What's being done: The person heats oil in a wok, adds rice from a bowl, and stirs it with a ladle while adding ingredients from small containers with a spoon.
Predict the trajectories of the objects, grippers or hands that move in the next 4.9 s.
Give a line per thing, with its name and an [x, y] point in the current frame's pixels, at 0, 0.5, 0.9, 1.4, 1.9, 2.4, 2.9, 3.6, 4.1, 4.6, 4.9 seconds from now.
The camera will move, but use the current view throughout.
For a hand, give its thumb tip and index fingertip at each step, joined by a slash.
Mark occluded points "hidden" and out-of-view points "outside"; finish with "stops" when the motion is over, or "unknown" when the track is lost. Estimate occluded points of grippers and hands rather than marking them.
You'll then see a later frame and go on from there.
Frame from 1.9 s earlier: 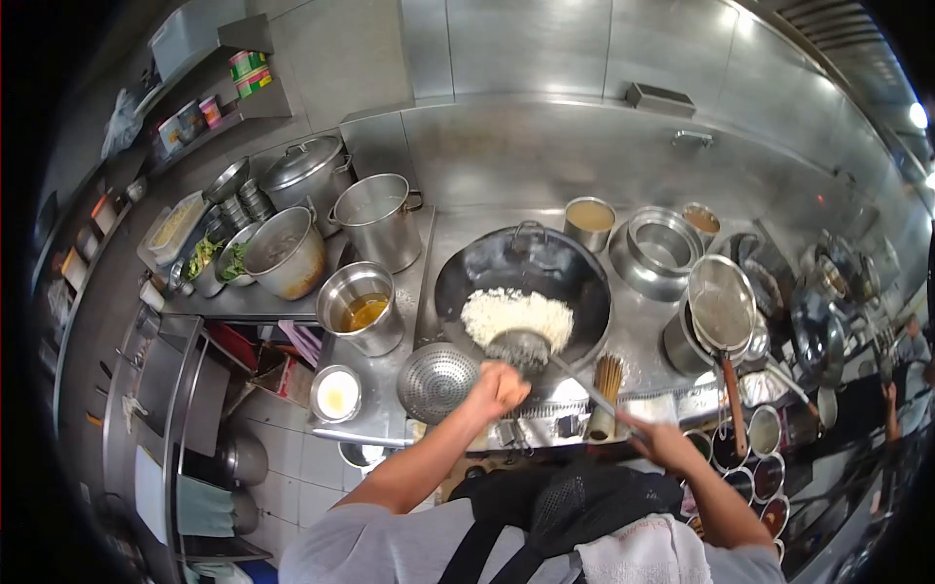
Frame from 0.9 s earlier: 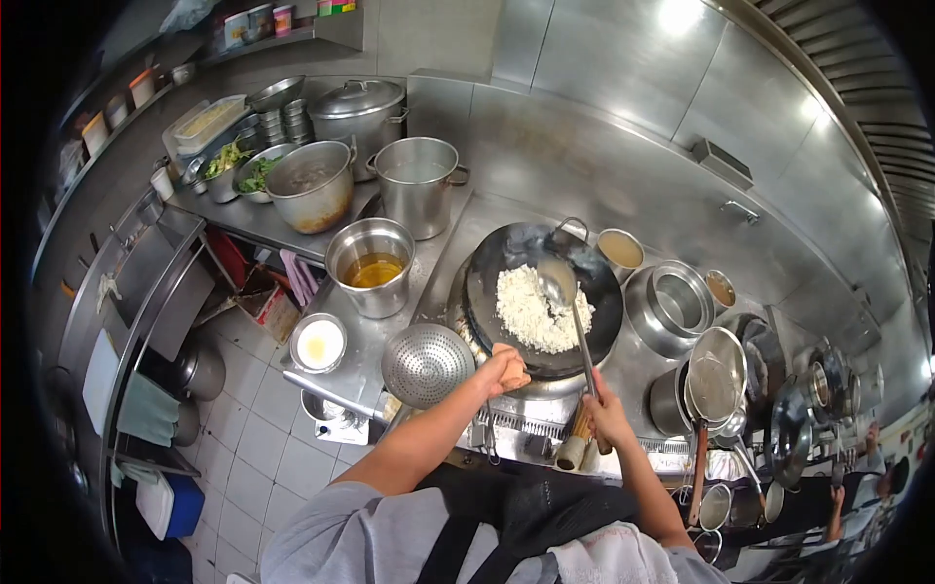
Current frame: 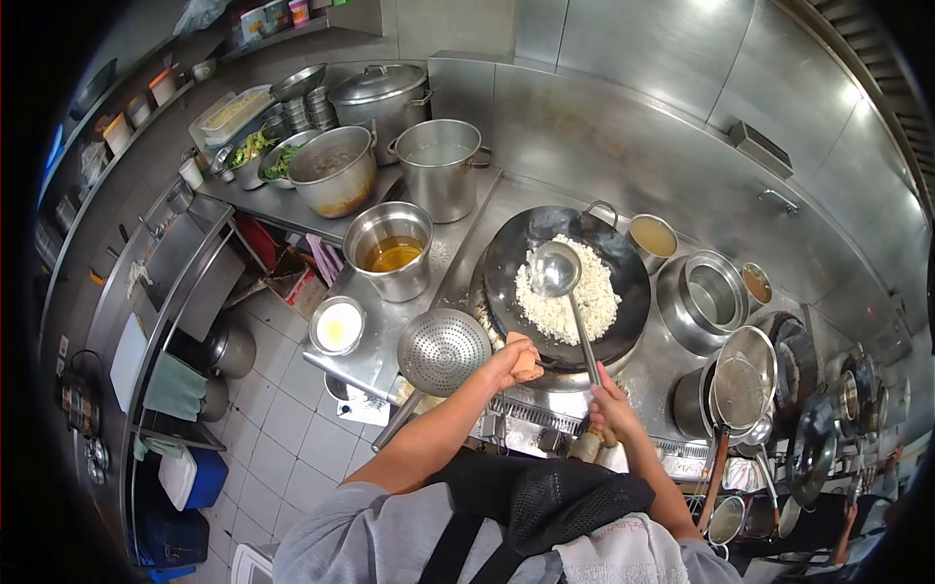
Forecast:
black wok with rice: [565, 286] [564, 288] [565, 289] [565, 289] [565, 289] [566, 288] [565, 286] [569, 289] [570, 304] [561, 304] [558, 318]
steel ladle with wooden handle: [581, 330] [597, 325] [601, 328] [598, 359] [605, 343] [572, 322] [597, 308] [589, 338] [601, 363] [601, 403] [606, 360]
small orange cloth: [524, 361] [524, 360] [524, 361] [524, 362] [525, 362] [524, 361] [524, 361] [525, 362] [526, 389] [513, 387] [493, 414]
left hand: [532, 338]/[534, 347] [531, 339]/[532, 347] [530, 338]/[533, 349] [532, 338]/[533, 347] [532, 340]/[533, 348] [532, 338]/[534, 346] [532, 342]/[534, 349] [534, 342]/[532, 344] [530, 376]/[532, 380] [522, 360]/[523, 366] [511, 390]/[511, 388]
right hand: [594, 385]/[602, 358] [598, 397]/[611, 364] [603, 408]/[616, 377] [609, 430]/[616, 403] [607, 406]/[622, 378] [581, 374]/[591, 346] [603, 389]/[616, 358] [603, 401]/[613, 367] [615, 446]/[622, 411] [630, 489]/[634, 456] [608, 442]/[622, 411]

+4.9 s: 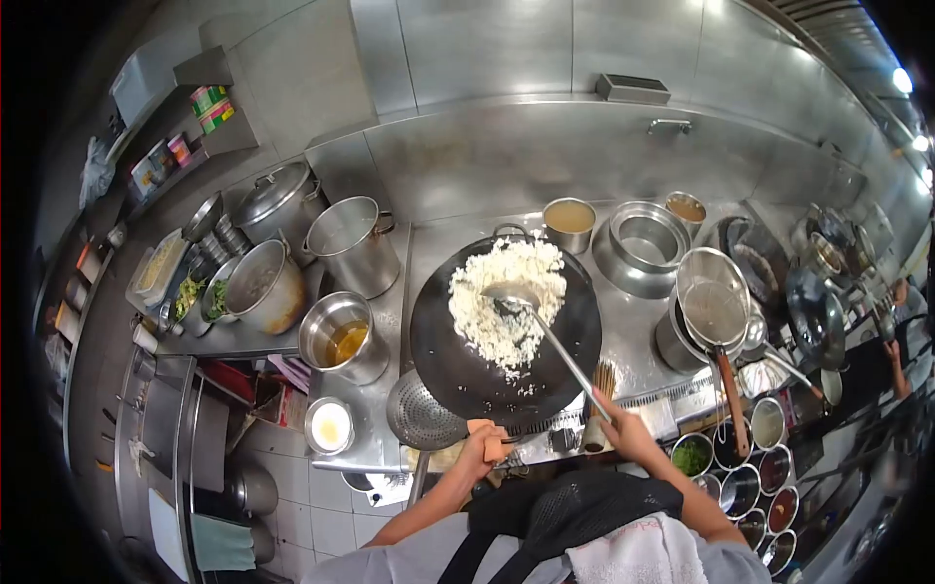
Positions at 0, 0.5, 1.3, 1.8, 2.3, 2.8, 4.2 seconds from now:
black wok with rice: [505, 333] [506, 301] [503, 303] [501, 304] [503, 303] [503, 306] [495, 326]
steel ladle with wooden handle: [561, 349] [560, 337] [528, 323] [551, 324] [578, 363] [562, 346] [567, 402]
small orange cloth: [491, 441] [499, 384] [498, 384] [497, 383] [498, 383] [498, 384] [490, 426]
left hand: [496, 413]/[494, 412] [497, 365]/[500, 368] [495, 363]/[500, 370] [496, 363]/[499, 368] [493, 360]/[501, 368] [495, 362]/[499, 368] [491, 399]/[493, 401]
right hand: [600, 418]/[598, 386] [592, 387]/[590, 357] [559, 372]/[553, 343] [591, 383]/[586, 352] [616, 408]/[612, 385] [594, 395]/[589, 370] [637, 455]/[626, 428]

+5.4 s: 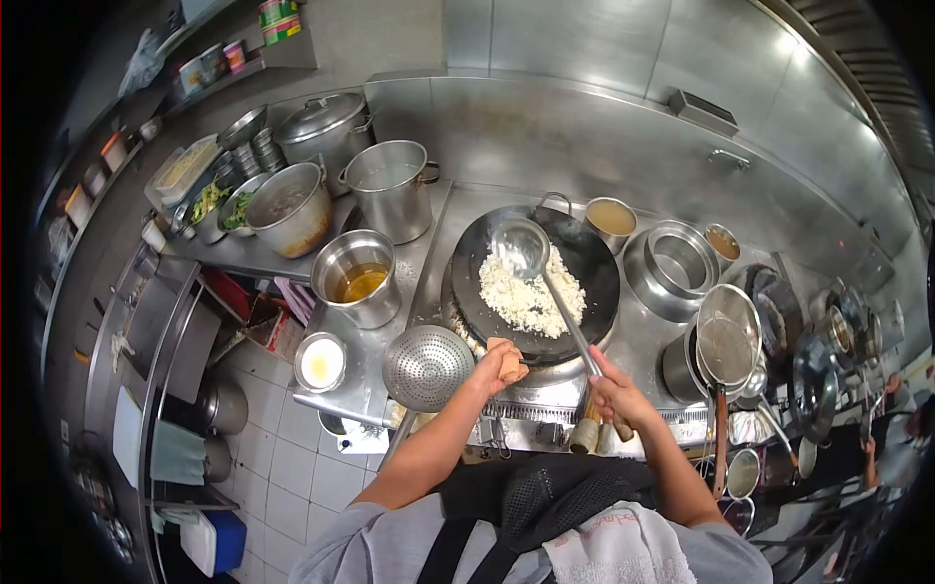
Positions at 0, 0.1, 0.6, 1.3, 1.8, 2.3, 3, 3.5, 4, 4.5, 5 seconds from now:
black wok with rice: [535, 283] [535, 284] [533, 284] [532, 285] [533, 286] [525, 306] [524, 306] [532, 294] [534, 283] stops
steel ladle with wooden handle: [564, 311] [558, 328] [563, 304] [580, 326] [610, 312] [562, 371] [585, 397] [580, 342] [565, 308] [573, 313] [601, 350]
small orange cloth: [508, 362] [508, 362] [509, 362] [509, 362] [510, 362] [503, 409] [494, 402] [500, 383] [509, 362] stops
left hand: [511, 339]/[515, 346] [510, 339]/[514, 346] [512, 341]/[513, 345] [513, 344]/[513, 345] [512, 340]/[513, 343] [506, 376]/[507, 381] [498, 370]/[501, 376] [504, 362]/[505, 365] [511, 342]/[514, 348] stops
right hand: [591, 375]/[588, 347] [578, 373]/[577, 346] [584, 373]/[584, 341] [598, 397]/[603, 365] [606, 376]/[620, 344] [613, 449]/[612, 411] [631, 476]/[629, 444] [598, 430]/[607, 396] [582, 371]/[586, 342] [592, 375]/[594, 347] [617, 403]/[621, 376]

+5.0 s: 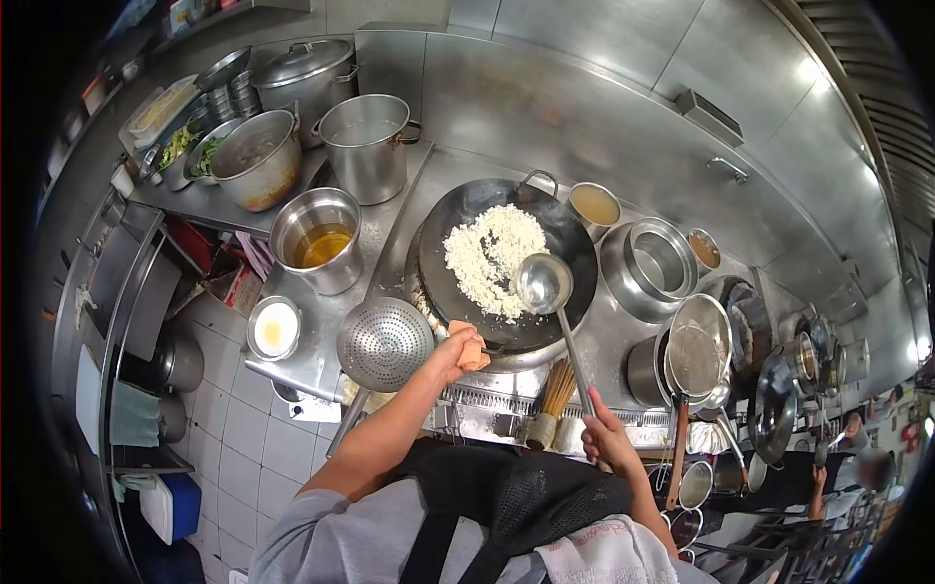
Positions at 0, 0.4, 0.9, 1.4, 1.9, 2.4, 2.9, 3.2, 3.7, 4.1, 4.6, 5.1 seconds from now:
black wok with rice: [508, 264] [510, 266] [509, 268] [510, 273] [506, 305] [515, 290] [503, 285] [499, 282] [494, 271] [495, 268] [501, 265] [503, 267]
steel ladle with wooden handle: [573, 353] [547, 338] [552, 312] [525, 347] [556, 343] [553, 379] [577, 314] [523, 347] [540, 328] [519, 294] [532, 274] [506, 312]
small orange cloth: [470, 349] [470, 350] [470, 349] [472, 353] [464, 420] [476, 378] [461, 375] [466, 370] [465, 347] stops
left hand: [474, 326]/[477, 332] [476, 329]/[477, 333] [474, 328]/[476, 335] [475, 337]/[475, 344] [470, 396]/[471, 399] [482, 358]/[479, 361] [467, 348]/[468, 355] [473, 343]/[472, 349] [475, 326]/[473, 333] stops
right hand: [584, 413]/[591, 383] [566, 397]/[571, 368] [560, 380]/[570, 349] [558, 435]/[563, 399] [583, 429]/[582, 395] [597, 453]/[594, 422] [568, 447]/[584, 417] [532, 441]/[545, 414] [560, 387]/[566, 361] [535, 358]/[544, 329] [538, 351]/[552, 321] [538, 383]/[544, 349]

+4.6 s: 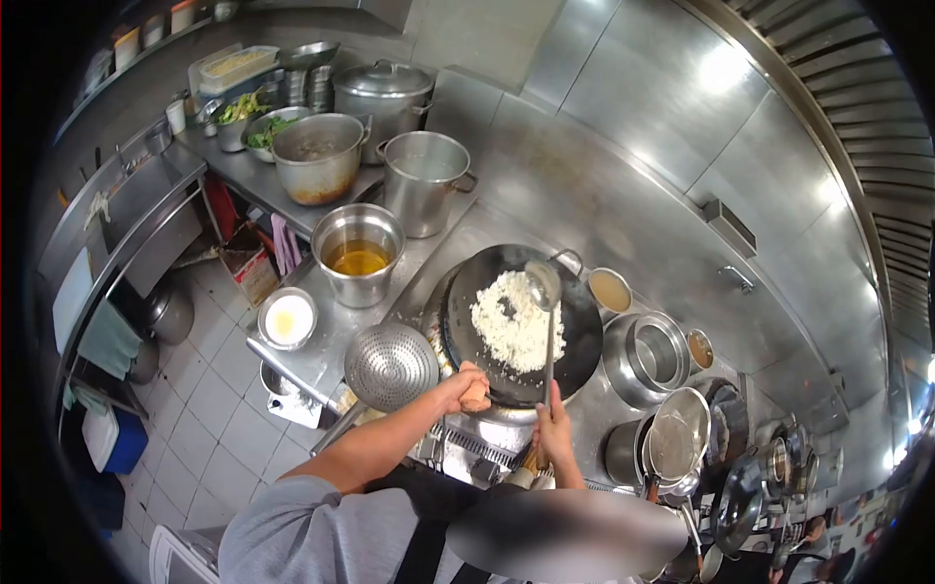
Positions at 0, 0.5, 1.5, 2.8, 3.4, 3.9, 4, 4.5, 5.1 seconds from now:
black wok with rice: [524, 324] [526, 325] [521, 345] [542, 345] [525, 341] [522, 327] stops
steel ladle with wooden handle: [551, 337] [520, 365] [555, 423] [582, 441] [587, 413] [616, 380] [579, 403] [548, 363] [544, 393]
small orange cloth: [475, 388] [474, 391] [456, 415] [451, 414] [467, 407] [477, 391] stops
left hand: [485, 375]/[484, 379] [486, 376]/[485, 379] [468, 403]/[465, 402] [468, 406]/[467, 397] [478, 391]/[476, 393] [488, 377]/[487, 380] stops
right hand: [541, 405]/[558, 382] [533, 435]/[545, 405] [566, 509]/[577, 480] [599, 474]/[588, 473] [575, 489]/[591, 461] [601, 475]/[620, 441] [578, 468]/[588, 441] [545, 424]/[559, 400] [560, 459]/[563, 433]

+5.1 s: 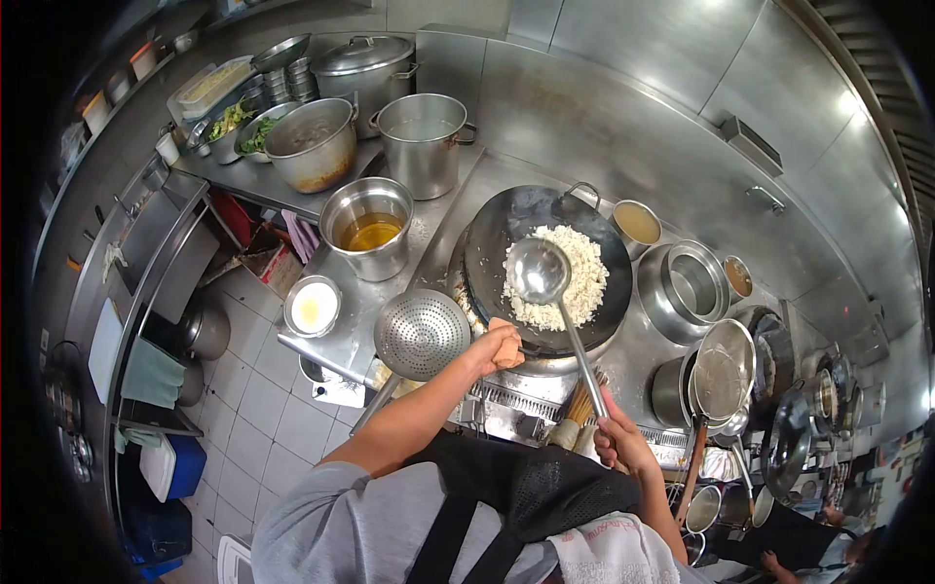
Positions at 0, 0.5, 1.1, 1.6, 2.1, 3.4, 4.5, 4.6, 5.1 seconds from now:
black wok with rice: [548, 270] [550, 273] [538, 304] [548, 282] [556, 282] [556, 273] [568, 286] stops
steel ladle with wooden handle: [574, 340] [587, 364] [587, 357] [581, 395] [574, 381] [588, 282] [597, 349] stops
small orange cloth: [507, 346] [507, 348] [486, 406] [493, 365] [502, 365] [506, 345] [506, 385] [521, 410] [427, 505]
left hand: [516, 329]/[515, 334] [518, 327]/[518, 336] [498, 388]/[497, 387] [506, 348]/[505, 348] [508, 352]/[505, 351] [519, 330]/[517, 330] [508, 359]/[525, 374] [501, 397]/[530, 409] [424, 511]/[463, 517]
right hand: [597, 411]/[599, 381] [595, 427]/[603, 399] [597, 438]/[604, 401] [603, 472]/[607, 441] [588, 455]/[594, 420] [599, 354]/[606, 323] [638, 480]/[598, 469] [630, 480]/[590, 470] [624, 471]/[576, 462]

